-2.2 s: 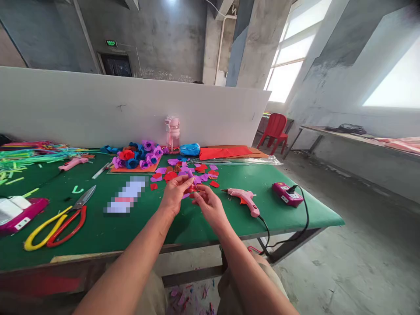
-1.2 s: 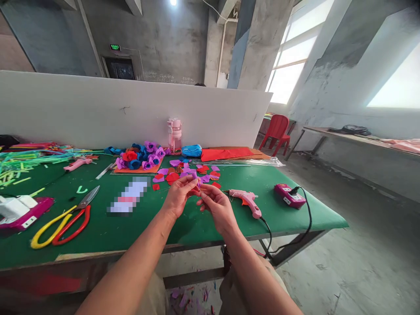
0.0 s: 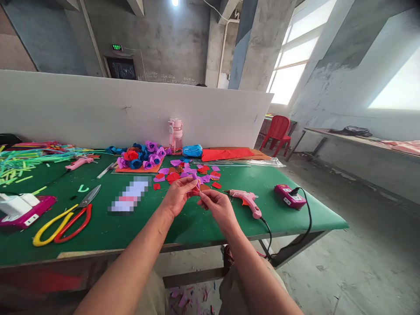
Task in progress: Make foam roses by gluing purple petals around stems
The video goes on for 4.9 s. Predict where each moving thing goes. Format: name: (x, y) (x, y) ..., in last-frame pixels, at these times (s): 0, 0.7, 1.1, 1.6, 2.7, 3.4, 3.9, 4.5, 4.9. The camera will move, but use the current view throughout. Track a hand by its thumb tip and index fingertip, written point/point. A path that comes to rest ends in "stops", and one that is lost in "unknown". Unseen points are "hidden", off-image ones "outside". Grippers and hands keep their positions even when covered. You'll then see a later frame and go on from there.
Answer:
purple bud on wire stem: (198, 186) (198, 184) (198, 184) (200, 184) (200, 184) (195, 177) (201, 182) (206, 180) (213, 185)
left hand: (198, 181)/(198, 182) (201, 185)/(201, 187) (203, 186)/(203, 188) (203, 185)/(205, 188) (204, 188)/(206, 189) (200, 182)/(197, 184) (200, 184)/(203, 184) (200, 184)/(205, 182) (210, 190)/(213, 190)
right hand: (200, 192)/(197, 196) (201, 193)/(198, 196) (202, 193)/(199, 198) (202, 195)/(201, 198) (202, 195)/(201, 197) (212, 187)/(208, 193) (216, 185)/(210, 192) (210, 189)/(209, 182) (213, 188)/(210, 188)

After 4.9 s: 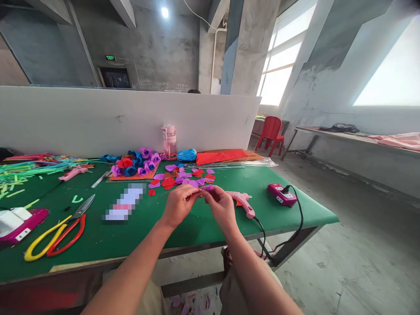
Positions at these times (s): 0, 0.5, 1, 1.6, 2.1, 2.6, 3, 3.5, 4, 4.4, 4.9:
purple bud on wire stem: (205, 188) (204, 188) (201, 190) (182, 185) (173, 182) (164, 189) (162, 185) (160, 195) (176, 155) (171, 157) (169, 162)
left hand: (202, 193)/(205, 193) (204, 195)/(203, 196) (204, 197)/(199, 199) (186, 185)/(183, 187) (177, 186)/(174, 187) (169, 188)/(167, 191) (165, 187)/(164, 190) (164, 200)/(166, 202) (178, 155)/(182, 158) (173, 161)/(177, 164) (170, 165)/(174, 167)
right hand: (204, 191)/(202, 191) (204, 192)/(202, 192) (200, 194)/(199, 195) (191, 205)/(182, 198) (190, 205)/(184, 204) (190, 215)/(188, 224) (186, 218)/(189, 228) (189, 220)/(190, 228) (193, 173)/(189, 184) (194, 169)/(192, 177) (194, 173)/(192, 180)

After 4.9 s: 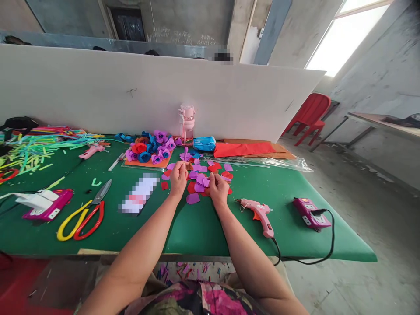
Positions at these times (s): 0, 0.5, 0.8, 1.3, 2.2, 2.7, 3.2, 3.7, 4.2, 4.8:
purple bud on wire stem: (185, 160) (186, 164) (184, 162) (193, 165) (188, 166) hidden hidden hidden hidden hidden
purple foam petal: (193, 199) (193, 199) (191, 199) (198, 183) (197, 189) (197, 189) (197, 189) (197, 189) (193, 186) (199, 206)
left hand: (186, 164)/(189, 166) (185, 168)/(189, 170) (182, 168)/(186, 168) (194, 171)/(194, 171) (195, 175)/(196, 177) unknown
right hand: (212, 174)/(207, 180) (204, 176)/(203, 182) (195, 197)/(193, 196) (203, 181)/(203, 178) (212, 167)/(210, 168) (158, 153)/(155, 155) (166, 143)/(164, 144) (213, 167)/(211, 164) (213, 191)/(210, 189) (261, 219)/(263, 219)

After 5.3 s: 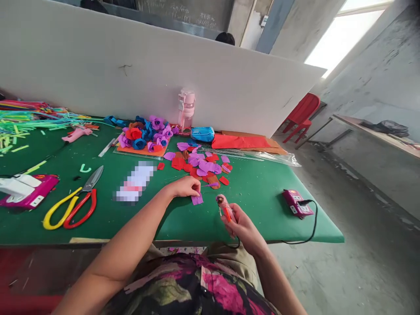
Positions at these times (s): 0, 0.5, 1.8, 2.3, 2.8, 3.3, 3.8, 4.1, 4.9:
pink hot glue gun: (225, 208) (236, 199) (219, 203) (216, 203) (214, 203) (215, 203) (216, 203) (216, 203) (213, 203)
right hand: (222, 215)/(225, 214) (234, 220)/(234, 213) (220, 215)/(219, 207) (216, 215)/(216, 203) (215, 214)/(215, 203) (216, 214)/(214, 206) (217, 213)/(216, 201) (217, 213)/(217, 201) (214, 214)/(213, 204)

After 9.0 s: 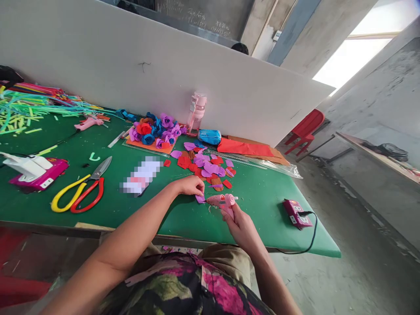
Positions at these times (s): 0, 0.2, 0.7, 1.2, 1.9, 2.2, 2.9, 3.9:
pink hot glue gun: (223, 202) (224, 202) (221, 202) (220, 202) (225, 202) (220, 203) (221, 202) (214, 202)
right hand: (225, 211)/(224, 200) (225, 211)/(225, 201) (223, 211)/(222, 201) (223, 211)/(222, 201) (226, 211)/(225, 200) (223, 212)/(222, 202) (223, 210)/(223, 203) (217, 211)/(215, 204)

